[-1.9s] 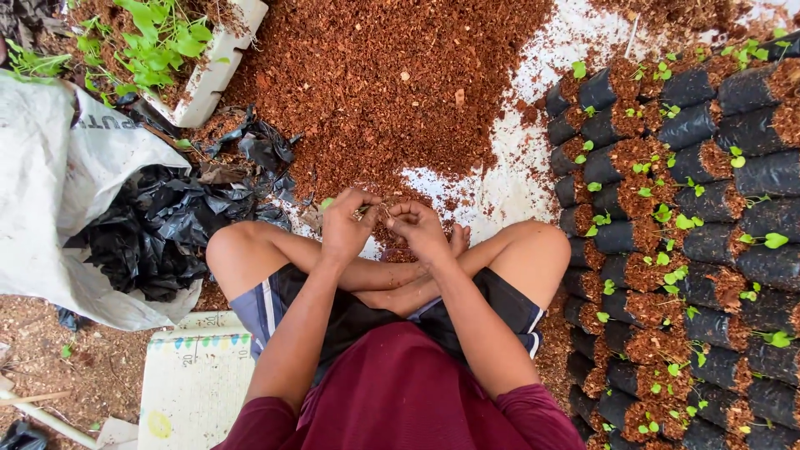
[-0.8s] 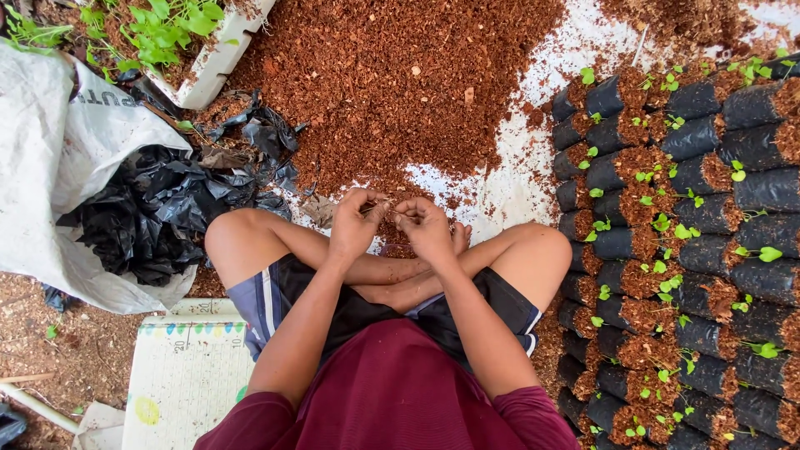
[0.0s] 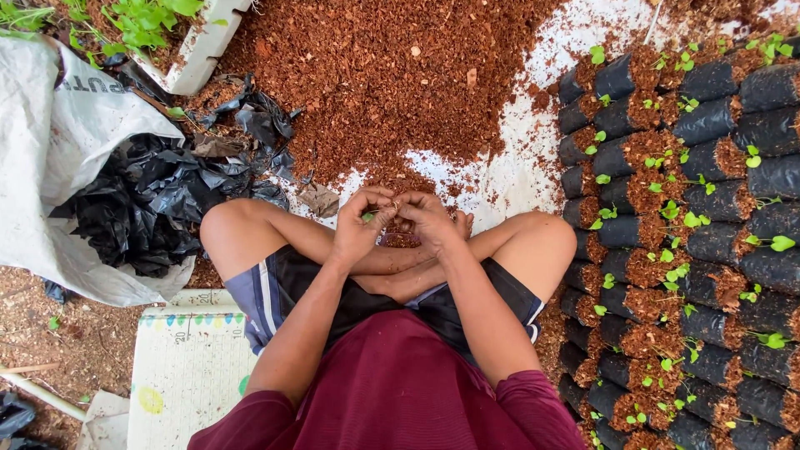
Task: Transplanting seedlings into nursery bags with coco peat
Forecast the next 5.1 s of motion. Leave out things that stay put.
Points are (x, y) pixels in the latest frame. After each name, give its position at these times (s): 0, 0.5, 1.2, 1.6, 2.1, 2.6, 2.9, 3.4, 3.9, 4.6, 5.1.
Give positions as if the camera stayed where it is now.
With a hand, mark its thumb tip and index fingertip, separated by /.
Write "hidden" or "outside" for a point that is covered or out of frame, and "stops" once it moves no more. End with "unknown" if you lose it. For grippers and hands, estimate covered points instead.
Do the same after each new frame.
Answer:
green seedling: (370, 216) (353, 209) (385, 205) (387, 204) (388, 202) (389, 201) (389, 201) (389, 201) (393, 191) (392, 196) (383, 185)
black nursery bag: (398, 228) (390, 210) (397, 203) (407, 210) (399, 207) (396, 205) (398, 209) (395, 209) (399, 211) (402, 201) (403, 198)
left hand: (395, 209)/(389, 203) (371, 203)/(362, 199) (395, 205)/(395, 199) (398, 204)/(402, 200) (388, 200)/(395, 192) (375, 179)/(390, 166) (376, 188)/(383, 177) (391, 185)/(402, 177) (383, 199)/(385, 186) (418, 221)/(406, 184) (404, 208)/(396, 176)
right hand: (395, 208)/(395, 204) (400, 223)/(400, 196) (408, 216)/(408, 201) (415, 218)/(412, 196) (401, 225)/(407, 210) (395, 219)/(407, 202) (402, 216)/(409, 195) (394, 217)/(400, 192) (409, 186)/(409, 180) (414, 192)/(420, 186) (486, 196)/(503, 173)

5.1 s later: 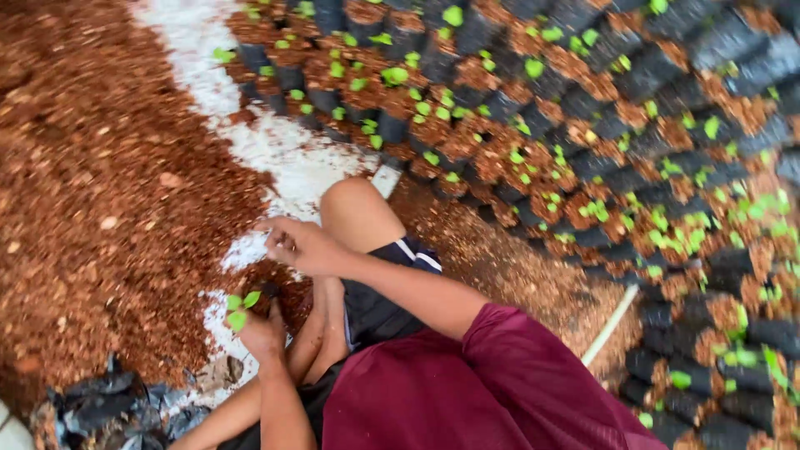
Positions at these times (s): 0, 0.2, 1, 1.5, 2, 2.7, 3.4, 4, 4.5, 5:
green seedling: (240, 309) (216, 320) (368, 181) outside outside stops
black nursery bag: (262, 297) (250, 306) (405, 199) (238, 28) outside outside hidden hidden hidden hidden
left hand: (276, 297)/(239, 291) (262, 307)/(216, 300) (415, 219)/(393, 161) (254, 39)/outside (291, 1)/outside (293, 26)/outside (269, 284)/(261, 272) (270, 277)/(247, 267) (247, 277)/(226, 280) (259, 279)/(241, 283)
right hand: (269, 250)/(256, 224) (360, 215)/(355, 190) (462, 220)/(479, 193) (382, 225)/(396, 205) (380, 228)/(396, 209) (381, 231)/(396, 212) (420, 254)/(412, 237) (487, 260)/(483, 249) (307, 97)/(299, 81) (278, 49)/(257, 22)

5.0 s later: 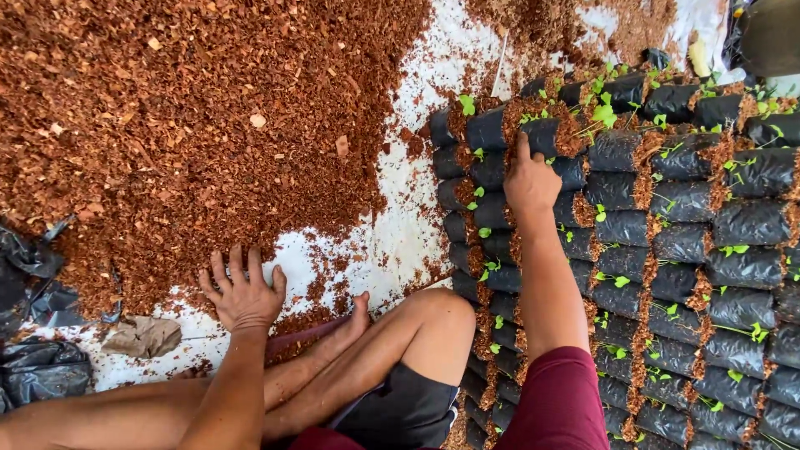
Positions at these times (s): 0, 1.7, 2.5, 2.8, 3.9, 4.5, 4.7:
black nursery bag: hidden (22, 233) (76, 256) (208, 308) (334, 267) (298, 306) (290, 318)
left hand: (278, 269)/(253, 251) (240, 274)/(233, 257) (87, 266)/(51, 275) (205, 303)/(173, 320) (230, 328)/(228, 316) (299, 362)/(275, 322) (265, 339)/(269, 327)

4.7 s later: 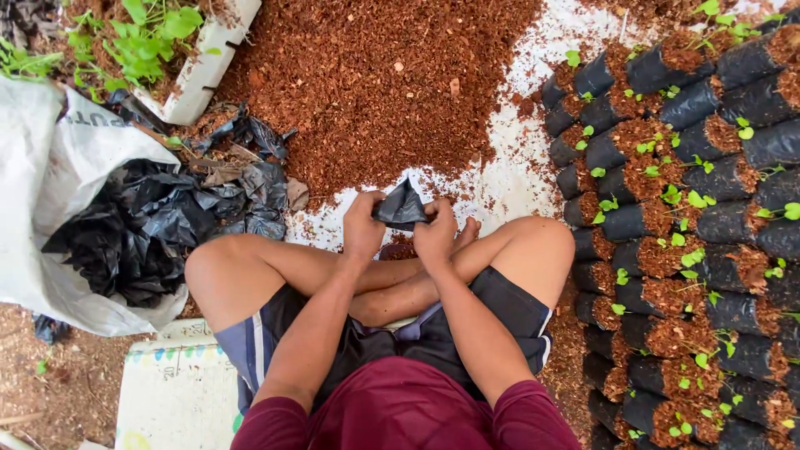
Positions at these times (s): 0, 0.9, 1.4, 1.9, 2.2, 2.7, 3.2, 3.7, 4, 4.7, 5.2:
black nursery bag: (400, 206) (399, 217) (403, 203) (397, 186) (402, 173) (402, 170) (400, 179) (403, 187) (396, 195) stops
left hand: (380, 212)/(383, 196) (377, 222)/(375, 204) (382, 215)/(386, 203) (387, 188)/(394, 174) (413, 86)/(437, 68) (403, 97)/(422, 87) (404, 126)/(386, 110) (410, 161)/(398, 158) (398, 204)/(400, 208) (386, 154)/(380, 113) (402, 167)/(384, 153)
right hand: (421, 217)/(428, 210) (416, 226)/(423, 219) (419, 197)/(414, 194) (416, 189)/(405, 182) (417, 181)/(407, 170) (411, 181)/(408, 160) (404, 190)/(401, 178) (398, 203)/(395, 187) (408, 212)/(399, 188) (400, 211)/(395, 184) (388, 203)/(392, 182)

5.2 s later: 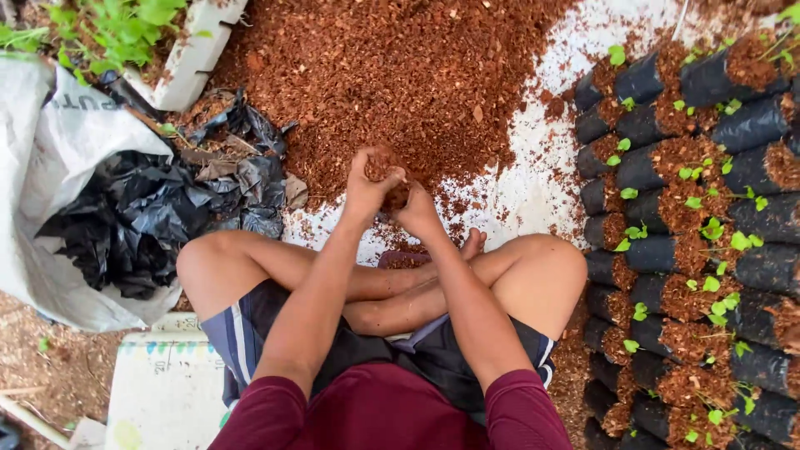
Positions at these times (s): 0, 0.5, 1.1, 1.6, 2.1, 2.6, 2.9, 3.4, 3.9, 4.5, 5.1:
black nursery bag: (395, 199) (397, 213) (397, 216) (392, 208) (399, 221) (399, 221) (399, 221) (399, 221) (399, 221) (389, 211) (403, 224)
left hand: (403, 171)/(384, 154) (394, 201)/(382, 175) (395, 243)/(403, 216) (395, 241)/(405, 218) (364, 203)/(365, 181) (380, 181)/(376, 146) (395, 199)/(393, 174) (392, 207)/(401, 192) (346, 94)/(362, 54) (370, 191)/(377, 174) (393, 198)/(398, 189)
right hand: (385, 208)/(392, 184) (397, 227)/(401, 193) (403, 211)/(410, 203) (405, 206)/(409, 203) (407, 184)/(422, 166) (377, 171)/(377, 156) (401, 202)/(411, 178) (418, 205)/(410, 186) (420, 104)/(437, 70) (392, 222)/(399, 197) (416, 216)/(418, 204)

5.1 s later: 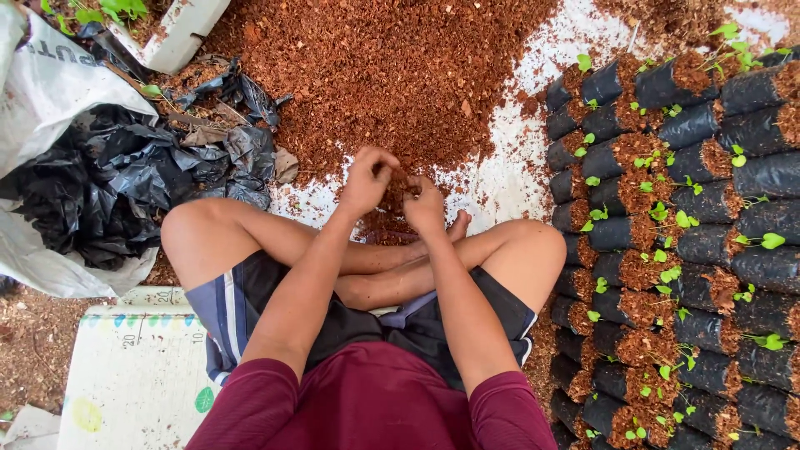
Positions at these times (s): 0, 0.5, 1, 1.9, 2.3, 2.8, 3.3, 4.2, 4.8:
black nursery bag: (395, 200) (391, 207) (381, 192) stops
left hand: (388, 173)/(394, 163) (378, 185)/(384, 162) (323, 184)/(325, 187) (204, 47)/(200, 40) outside outside outside outside outside
right hand: (408, 192)/(409, 182) (398, 187)/(402, 184) (417, 186)/(416, 191) (364, 230)/(359, 228) (362, 228)/(360, 227) (362, 230)/(360, 230) (359, 228)/(359, 231) (360, 228)/(363, 232) (350, 218)/(346, 222)

